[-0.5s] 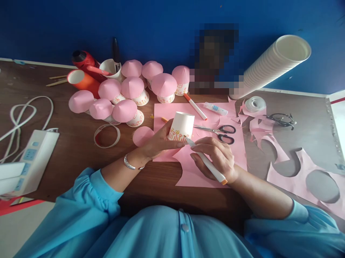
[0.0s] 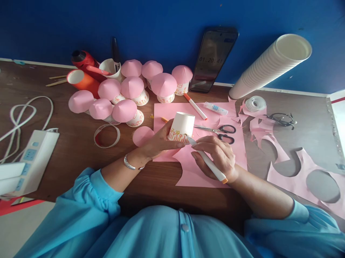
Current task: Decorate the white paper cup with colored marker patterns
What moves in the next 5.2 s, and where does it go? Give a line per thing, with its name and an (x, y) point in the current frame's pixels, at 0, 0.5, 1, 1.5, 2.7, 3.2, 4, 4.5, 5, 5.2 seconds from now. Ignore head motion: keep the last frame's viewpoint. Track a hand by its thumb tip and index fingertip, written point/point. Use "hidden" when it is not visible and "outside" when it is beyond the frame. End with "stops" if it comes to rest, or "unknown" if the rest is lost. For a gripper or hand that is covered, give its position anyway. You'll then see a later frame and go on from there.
left hand: (187, 145)/(185, 125) (187, 145)/(185, 124) (187, 145)/(185, 125) (188, 146)/(186, 125) (187, 146)/(185, 125) (187, 145)/(185, 125) (186, 144)/(184, 124) (185, 144)/(185, 122) (182, 139)/(186, 123) (184, 144)/(186, 124)
right hand: (195, 150)/(193, 148) (194, 152)/(192, 150) (195, 152)/(192, 151) (193, 152)/(192, 151) (195, 149)/(193, 147) (196, 148)/(194, 148) (195, 150)/(193, 148) (197, 157)/(195, 154) stops

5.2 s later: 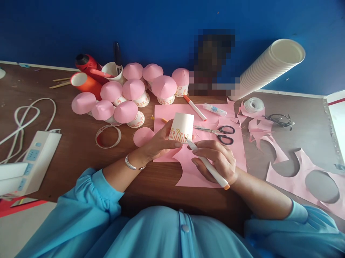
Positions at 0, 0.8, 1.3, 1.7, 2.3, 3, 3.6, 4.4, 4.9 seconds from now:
white marker with orange end: (209, 166) (207, 161) (207, 162) (206, 161) (206, 160) (208, 161) (206, 161) (206, 160) (208, 159)
right hand: (194, 157)/(193, 154) (193, 153)/(192, 151) (193, 153)/(192, 151) (193, 152)/(193, 151) (194, 151)/(193, 149) (194, 152)/(193, 151) (194, 152)/(192, 150) (194, 151)/(191, 147) (196, 148)/(193, 147)

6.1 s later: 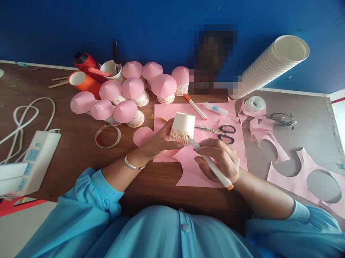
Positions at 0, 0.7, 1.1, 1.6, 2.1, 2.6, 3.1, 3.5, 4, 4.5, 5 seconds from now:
right hand: (198, 157)/(196, 154) (196, 155)/(194, 152) (195, 152)/(193, 151) (194, 152)/(192, 149) stops

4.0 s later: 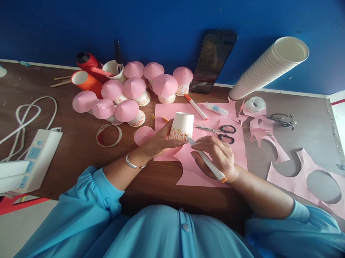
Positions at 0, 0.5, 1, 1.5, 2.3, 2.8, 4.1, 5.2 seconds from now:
right hand: (195, 150)/(193, 149) (194, 150)/(192, 149) (195, 149)/(193, 147) (195, 149)/(193, 147) (196, 148)/(193, 145) (195, 149)/(192, 147) (197, 156)/(197, 143) (196, 152)/(195, 152)

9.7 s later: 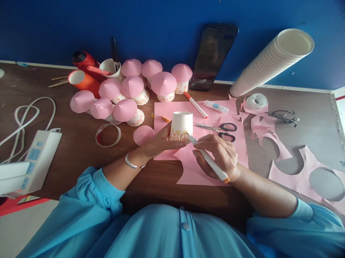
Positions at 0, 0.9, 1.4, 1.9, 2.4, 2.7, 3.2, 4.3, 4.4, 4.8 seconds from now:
right hand: (196, 148)/(192, 146) (196, 149)/(193, 148) (196, 152)/(195, 152) (197, 152)/(196, 152) (197, 151)/(196, 151) (198, 149)/(195, 148) stops

